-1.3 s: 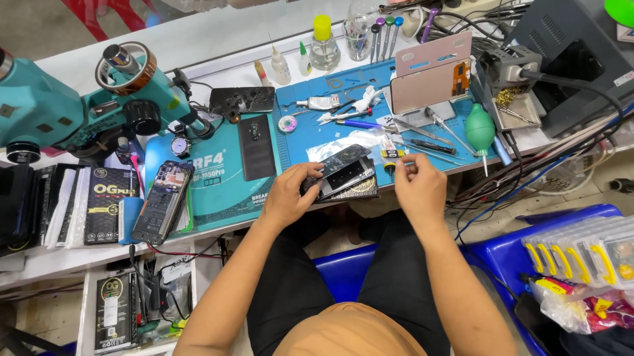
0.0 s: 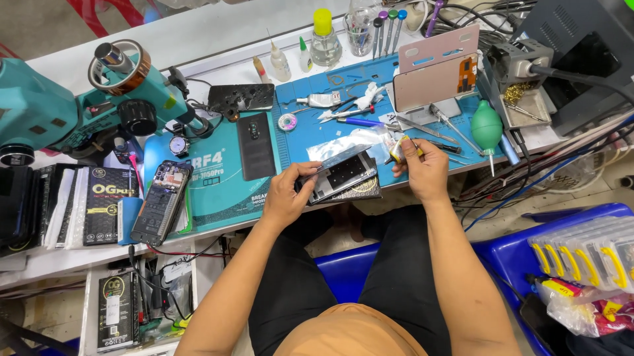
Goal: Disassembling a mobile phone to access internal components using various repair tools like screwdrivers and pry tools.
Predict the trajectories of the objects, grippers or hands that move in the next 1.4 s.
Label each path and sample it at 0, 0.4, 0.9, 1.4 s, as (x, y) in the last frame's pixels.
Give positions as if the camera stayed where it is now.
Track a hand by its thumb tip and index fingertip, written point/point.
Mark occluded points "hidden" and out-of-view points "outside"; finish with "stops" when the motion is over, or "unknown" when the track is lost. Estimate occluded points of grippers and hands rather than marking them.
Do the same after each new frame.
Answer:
right hand: (406, 141)/(399, 147) (391, 149)/(392, 153) (391, 148)/(394, 161) (387, 149)/(392, 163)

